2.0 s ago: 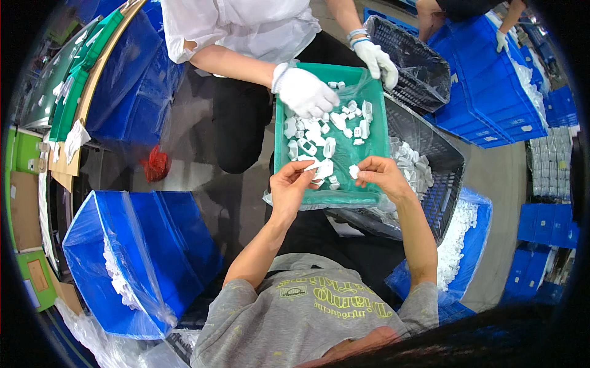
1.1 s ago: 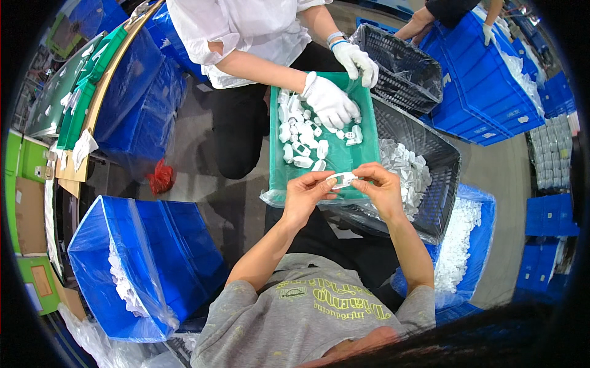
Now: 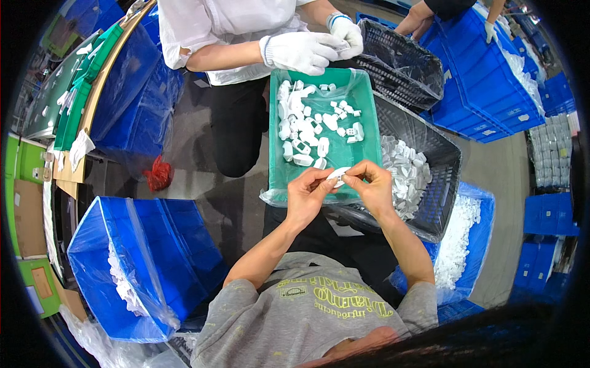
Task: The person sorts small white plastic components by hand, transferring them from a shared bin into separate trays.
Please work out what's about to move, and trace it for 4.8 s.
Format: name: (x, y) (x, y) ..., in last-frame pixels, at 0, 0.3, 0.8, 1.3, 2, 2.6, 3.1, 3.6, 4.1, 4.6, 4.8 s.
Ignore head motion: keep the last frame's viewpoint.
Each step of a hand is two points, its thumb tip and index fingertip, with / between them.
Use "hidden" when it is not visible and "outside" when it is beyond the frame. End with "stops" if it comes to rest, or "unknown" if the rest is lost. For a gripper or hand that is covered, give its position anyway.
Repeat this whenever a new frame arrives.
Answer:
white oval plastic housing: (338, 177) (344, 182) (346, 182) (405, 180) hidden hidden hidden hidden hidden hidden hidden
white oval plastic housing: (320, 164) (320, 164) (320, 164) (320, 164) (331, 160) (312, 163) (311, 166) (332, 177) (340, 178) stops
small white plastic insert: hidden hidden hidden hidden hidden hidden (336, 169) (349, 175) (350, 178) (344, 176) (342, 177)
left hand: (333, 181)/(334, 171) (338, 186)/(340, 178) (336, 182)/(338, 178) (303, 162)/(304, 155) (313, 171)/(312, 157) (302, 167)/(303, 156) (302, 168)/(303, 159) (325, 177)/(327, 170) (332, 177)/(335, 170) stops
right hand: (344, 177)/(347, 173) (349, 187)/(346, 176) (352, 183)/(354, 179) (398, 177)/(398, 167) (337, 164)/(336, 164) (337, 173)/(336, 168) (339, 172)/(338, 169) (354, 184)/(351, 172) (353, 182)/(353, 174) (351, 176)/(353, 172) (346, 176)/(349, 173)

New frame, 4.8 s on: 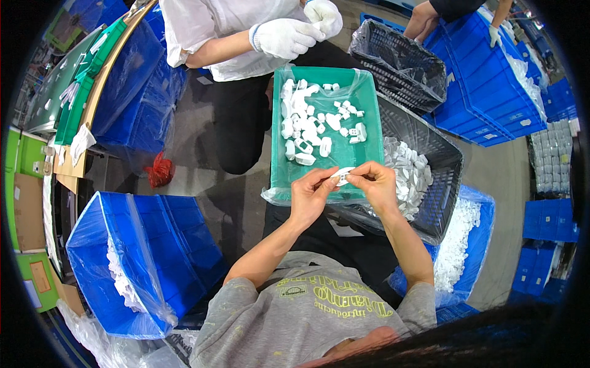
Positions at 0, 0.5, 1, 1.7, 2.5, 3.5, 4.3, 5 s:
white oval plastic housing: (342, 177) (346, 183) (353, 184) hidden hidden hidden hidden hidden
small white plastic insert: (344, 178) (347, 188) (352, 190) hidden hidden hidden hidden hidden
white oval plastic housing: (325, 147) (325, 147) (325, 147) (327, 146) (331, 169) (317, 167) (335, 182) (335, 176)
small white plastic insert: hidden hidden hidden (328, 181) hidden hidden (354, 171) (354, 180)
left hand: (335, 179)/(336, 169) (340, 187)/(342, 181) (338, 184)/(342, 175) (302, 164)/(305, 158) (324, 174)/(325, 163) (314, 171)/(310, 156) (329, 181)/(330, 175) (328, 177)/(330, 169)
right hand: (348, 177)/(351, 173) (349, 187)/(348, 177) (357, 184)/(359, 180) (330, 155)/(329, 150) (350, 183)/(344, 174) (336, 185)/(339, 178) (363, 170)/(356, 162) (350, 187)/(355, 175)

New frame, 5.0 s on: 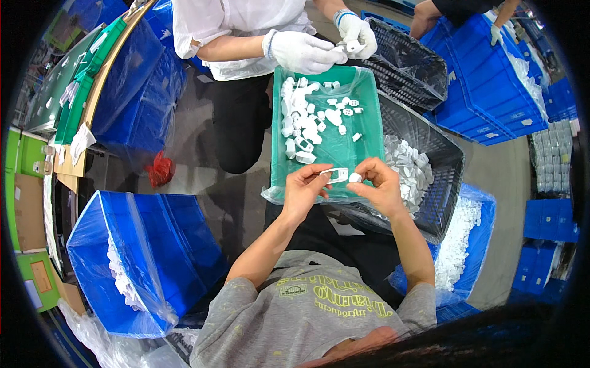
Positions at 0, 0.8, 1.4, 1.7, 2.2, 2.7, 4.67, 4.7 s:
white oval plastic housing: (336, 175) (338, 173) (343, 180) (356, 182) hidden hidden hidden hidden
small white plastic insert: (355, 178) (342, 177) (343, 188) (356, 189) hidden hidden hidden hidden
white oval plastic housing: (304, 144) (304, 144) (304, 144) (304, 144) (304, 144) (321, 156) (333, 179) (333, 178)
left hand: (328, 176)/(331, 167) (333, 178)/(334, 169) (333, 183)/(336, 177) (345, 186)/(348, 177) (329, 184)/(332, 178) (303, 166)/(304, 155) (329, 177)/(330, 169) (329, 176)/(331, 169)
right hand: (350, 186)/(355, 174) (345, 174)/(349, 173) (347, 181)/(349, 177) (364, 182)/(365, 177) (339, 161)/(332, 152) (329, 168)/(329, 162) (352, 181)/(348, 170) (352, 180)/(348, 170)

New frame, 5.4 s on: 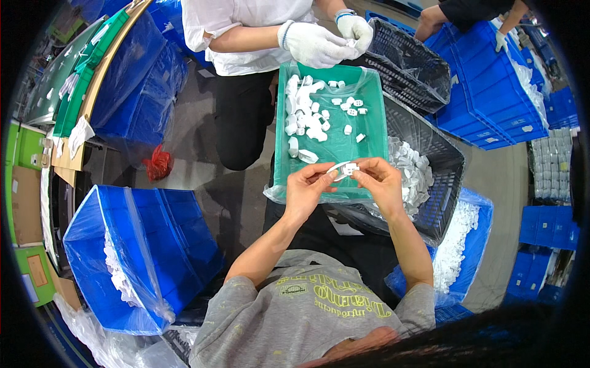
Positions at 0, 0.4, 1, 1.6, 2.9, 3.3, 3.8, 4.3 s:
white oval plastic housing: (339, 171) (344, 175) (345, 184) (418, 171) hidden hidden hidden hidden
small white plastic insert: (350, 169) (347, 179) (344, 190) hidden hidden hidden hidden hidden
white oval plastic housing: hidden hidden hidden hidden (336, 174) (327, 178) (324, 173) (333, 169)
small white plastic insert: (348, 130) (348, 130) (348, 130) (348, 130) (348, 130) (348, 130) (349, 133) (357, 170)
left hand: (333, 173)/(334, 165) (336, 180)/(339, 170) (332, 185)/(337, 179) (340, 177)/(341, 165) (331, 184)/(334, 164) (325, 179)/(328, 169) (321, 173)/(322, 166) (330, 169)/(329, 162)
right hand: (354, 175)/(355, 168) (350, 179)/(352, 174) (347, 184)/(353, 181) (420, 178)/(424, 170) (356, 178)/(350, 176) (359, 152)/(356, 142) (346, 140)/(347, 127) (365, 175)/(354, 160)

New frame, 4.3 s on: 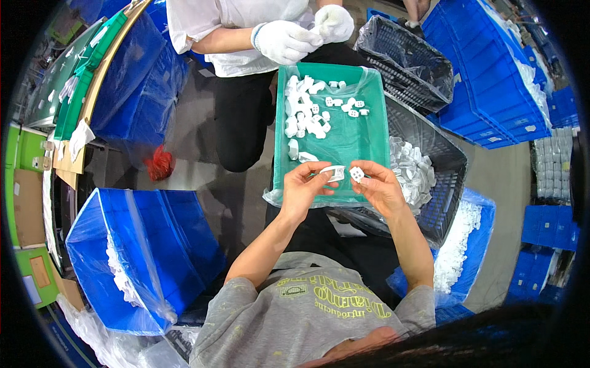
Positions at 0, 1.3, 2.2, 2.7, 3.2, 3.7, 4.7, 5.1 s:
white oval plastic housing: (333, 173) (346, 183) (352, 184) hidden hidden hidden hidden hidden
small white plastic insert: (357, 174) (348, 188) (352, 191) hidden hidden hidden hidden hidden
white oval plastic housing: (308, 157) (308, 157) (308, 157) (308, 157) (320, 160) (330, 178) (321, 168) (334, 176)
small white plastic insert: hidden hidden hidden hidden hidden hidden (353, 160) (357, 172)
left hand: (329, 173)/(329, 165) (340, 188)/(343, 179) (341, 186)/(346, 179) (347, 196)/(349, 187) (309, 172)/(310, 166) (325, 179)/(327, 172) (316, 169)/(316, 163) (328, 174)/(328, 168)
right hand: (365, 179)/(354, 164) (349, 188)/(350, 175) (356, 185)/(358, 179) (403, 173)/(402, 164) (331, 158)/(329, 154) (342, 174)/(339, 167) (356, 166)/(355, 154) (363, 178)/(360, 167)

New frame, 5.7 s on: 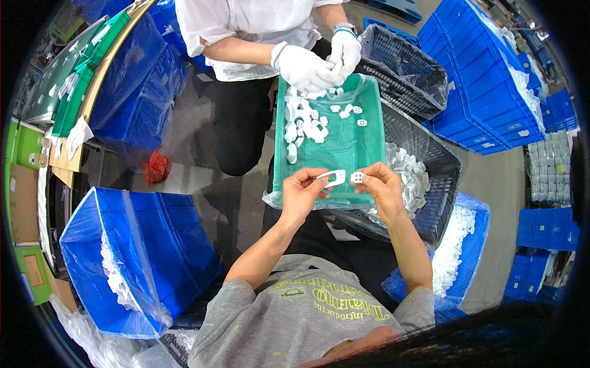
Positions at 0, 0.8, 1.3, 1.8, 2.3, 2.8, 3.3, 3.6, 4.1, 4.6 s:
white oval plastic housing: (337, 179) (343, 181) (342, 187) (358, 186) hidden hidden hidden hidden hidden hidden
small white plastic insert: (357, 177) (347, 183) (343, 192) (357, 194) hidden hidden hidden hidden hidden hidden
white oval plastic housing: hidden hidden hidden hidden hidden (328, 160) (327, 161) (314, 163) (324, 158) (322, 160)
white oval plastic housing: hidden hidden hidden hidden hidden (329, 151) (338, 155) (343, 154) (329, 166) (323, 169)
right hand: (362, 178)/(361, 174) (351, 180)/(353, 178) (346, 191)/(347, 183) (365, 190)/(366, 184) (330, 148)/(326, 136) (332, 160)/(330, 145) (337, 168)/(344, 144) (341, 166)/(351, 146) (326, 171)/(332, 157) (329, 163)/(327, 157)

